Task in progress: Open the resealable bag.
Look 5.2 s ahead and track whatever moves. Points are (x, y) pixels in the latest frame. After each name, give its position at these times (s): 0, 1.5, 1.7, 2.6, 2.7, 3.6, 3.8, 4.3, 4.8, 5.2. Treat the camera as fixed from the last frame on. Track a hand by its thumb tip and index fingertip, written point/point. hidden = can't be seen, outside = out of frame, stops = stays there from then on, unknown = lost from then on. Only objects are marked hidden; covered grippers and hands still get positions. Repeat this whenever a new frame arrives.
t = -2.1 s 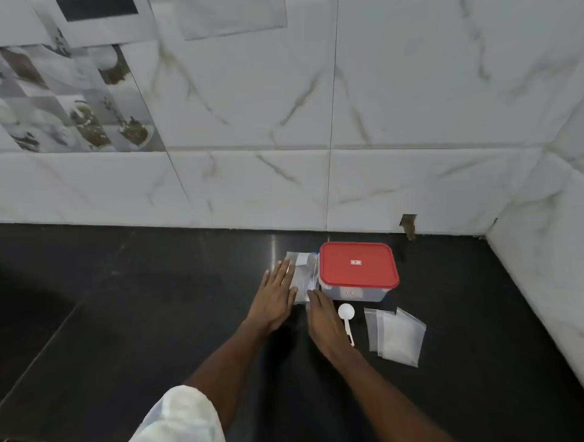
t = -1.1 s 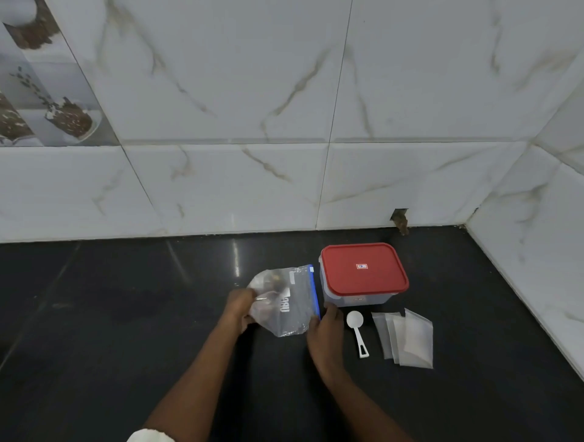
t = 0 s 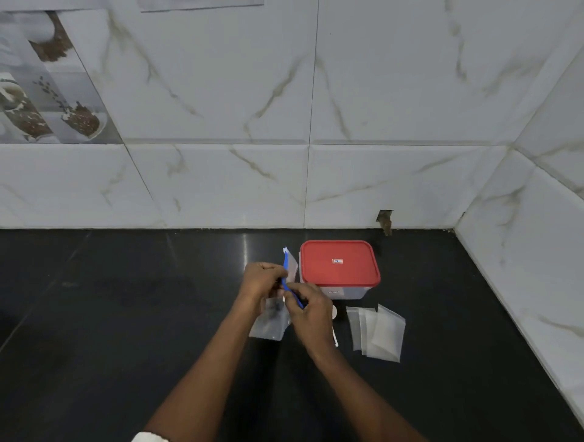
clear resealable bag with blue zipper: (276, 305) (300, 309) (297, 311) (296, 297) (293, 298) (295, 296) (294, 296) (291, 307) (293, 313) (296, 317)
left hand: (284, 275)/(288, 277) (259, 279)/(260, 275) (261, 276)/(260, 273) (266, 255)/(257, 263) (267, 261)/(255, 261) (265, 279)/(263, 286) (270, 279)/(270, 280) (268, 290)/(280, 289) (279, 290)/(281, 285) (278, 303)/(283, 304)
right hand: (289, 289)/(285, 288) (258, 264)/(260, 265) (265, 264)/(268, 264) (321, 284)/(324, 286) (315, 280)/(318, 285) (327, 269)/(329, 278) (322, 280)/(319, 281) (308, 297)/(299, 287) (309, 306)/(298, 298) (308, 306)/(299, 304)

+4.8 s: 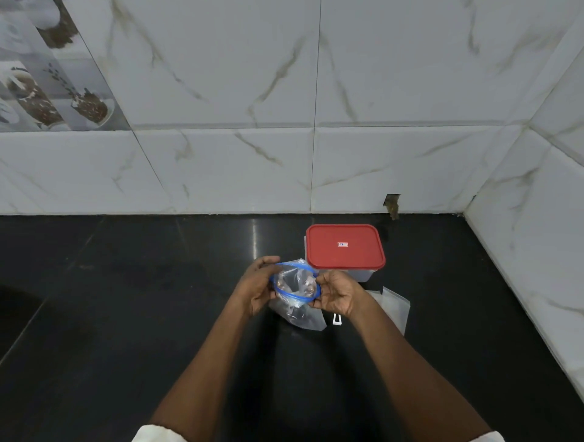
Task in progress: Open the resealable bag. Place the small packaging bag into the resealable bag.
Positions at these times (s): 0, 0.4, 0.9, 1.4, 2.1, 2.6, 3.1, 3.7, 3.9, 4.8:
left hand: (284, 271)/(286, 267) (283, 283)/(288, 284) (289, 293)/(298, 296) (283, 280)/(291, 290) (294, 316)/(295, 308) (285, 306)/(289, 290) (275, 278)/(280, 273) (283, 280)/(280, 281) (288, 294)/(285, 287) (281, 283)/(289, 292)
right hand: (313, 286)/(302, 279) (312, 287)/(304, 285) (307, 281)/(302, 280) (316, 281)/(305, 287) (317, 286)/(318, 273) (332, 299)/(323, 288) (319, 287)/(311, 284) (325, 289)/(330, 273) (331, 287)/(336, 269) (320, 294)/(320, 293)

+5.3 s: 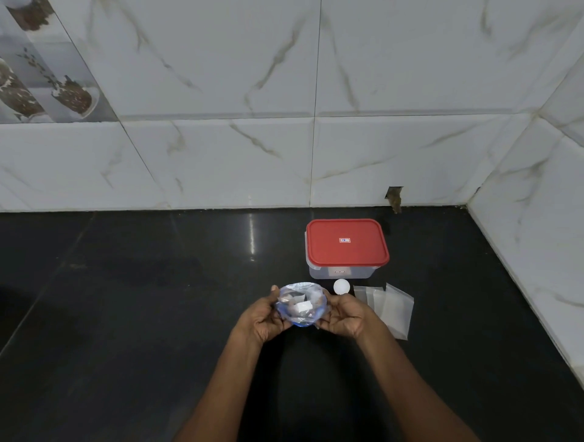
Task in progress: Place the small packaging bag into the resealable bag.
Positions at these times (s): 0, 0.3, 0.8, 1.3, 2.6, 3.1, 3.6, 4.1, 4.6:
left hand: (280, 287)/(294, 297) (279, 287)/(289, 296) (292, 297)/(286, 300) (292, 307)/(277, 300) (284, 299)/(286, 299) (283, 303)/(277, 301) (280, 312)/(278, 297) (283, 292)/(283, 287) (291, 303)/(291, 291)
right hand: (318, 298)/(309, 298) (319, 295)/(309, 294) (301, 287)/(304, 294) (325, 293)/(325, 287) (315, 290)/(313, 295) (312, 302)/(313, 292) (331, 292)/(331, 297) (328, 304)/(325, 291) (315, 303)/(314, 296)

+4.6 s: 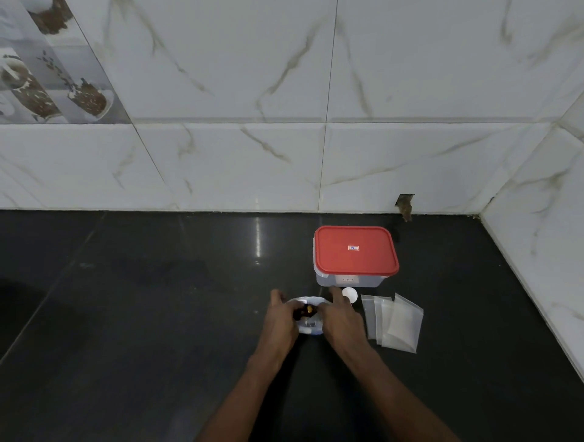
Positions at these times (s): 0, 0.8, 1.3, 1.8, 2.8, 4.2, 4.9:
clear resealable bag with blue zipper: (309, 315) (307, 313) (307, 315) (304, 311) (300, 306) stops
left hand: (297, 310)/(297, 298) (287, 314)/(283, 304) (292, 313)/(285, 298) (290, 312)/(290, 311) (280, 303)/(289, 294) (293, 286)/(283, 290) (285, 293)/(273, 297)
right hand: (322, 312)/(321, 304) (325, 307)/(318, 309) (317, 312)/(318, 306) (319, 306)/(322, 306) (317, 307)/(310, 296) (317, 305)/(310, 300) (302, 325)/(299, 323)

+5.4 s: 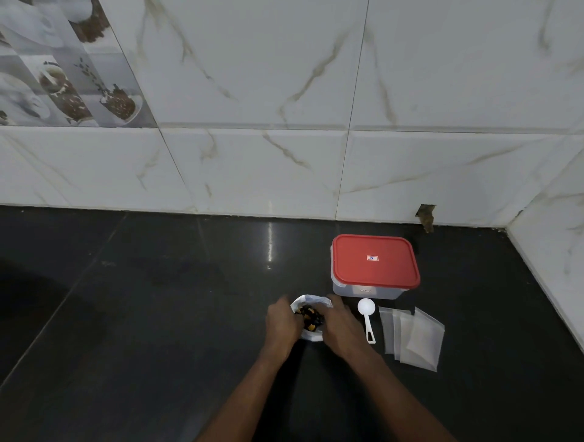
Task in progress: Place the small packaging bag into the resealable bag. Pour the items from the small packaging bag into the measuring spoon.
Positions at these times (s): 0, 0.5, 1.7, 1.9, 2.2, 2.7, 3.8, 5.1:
small clear packaging bag: (426, 336) (426, 336) (426, 336) (424, 327) (432, 320) (386, 324) (369, 339) (286, 323)
white measuring spoon: (367, 315) (367, 315) (367, 315) (367, 315) (367, 315) (367, 315) hidden (318, 305)
left hand: (294, 315)/(292, 311) (293, 314)/(294, 313) (280, 311)/(275, 304) (282, 319)/(281, 306) (312, 325)/(318, 319) (367, 318)/(372, 319) (373, 362)/(380, 316) (295, 326)/(293, 307)
right hand: (319, 324)/(310, 304) (322, 322)/(322, 306) (405, 320)/(405, 316) (412, 320)/(426, 328) (435, 322)/(432, 329) (387, 345)/(376, 338) (365, 319)/(365, 329) (324, 354)/(323, 333)

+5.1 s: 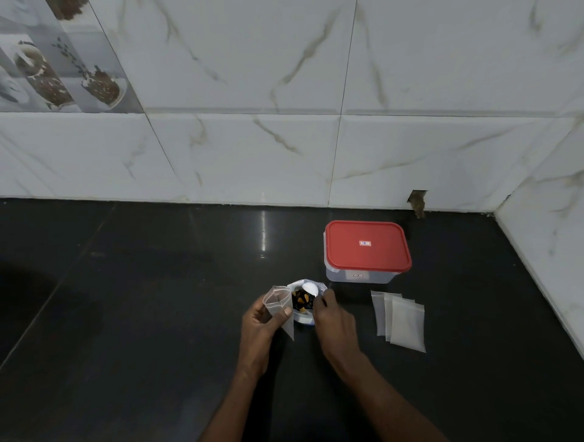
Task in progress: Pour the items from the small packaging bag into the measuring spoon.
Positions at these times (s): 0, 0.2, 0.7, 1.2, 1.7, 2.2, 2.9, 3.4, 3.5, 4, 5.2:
small clear packaging bag: (280, 308) (284, 307) (292, 300) (296, 298) (298, 301) (289, 300) (290, 299) (296, 299) (295, 300) (290, 297) (292, 296)
white measuring spoon: (312, 291) (312, 293) (315, 293) (321, 278) (303, 280) (319, 292) (316, 293) (300, 277) (298, 280) (323, 289) (318, 290)
left hand: (290, 311)/(287, 292) (293, 310)/(290, 292) (299, 304)/(296, 286) (309, 303)/(299, 287) (314, 299)/(303, 287) (300, 300)/(297, 290) (301, 297)/(297, 289) (309, 299)/(302, 290) (309, 299)/(302, 289) (302, 297)/(297, 288) (302, 295)/(301, 286)
right hand: (318, 337)/(317, 318) (313, 329)/(314, 315) (324, 295)/(323, 306) (333, 280)/(333, 295) (321, 302)/(318, 290) (327, 308)/(326, 301) (326, 295)/(327, 308) (316, 303)/(312, 291) (315, 311)/(311, 293) (330, 301)/(332, 299) (320, 316)/(321, 307)

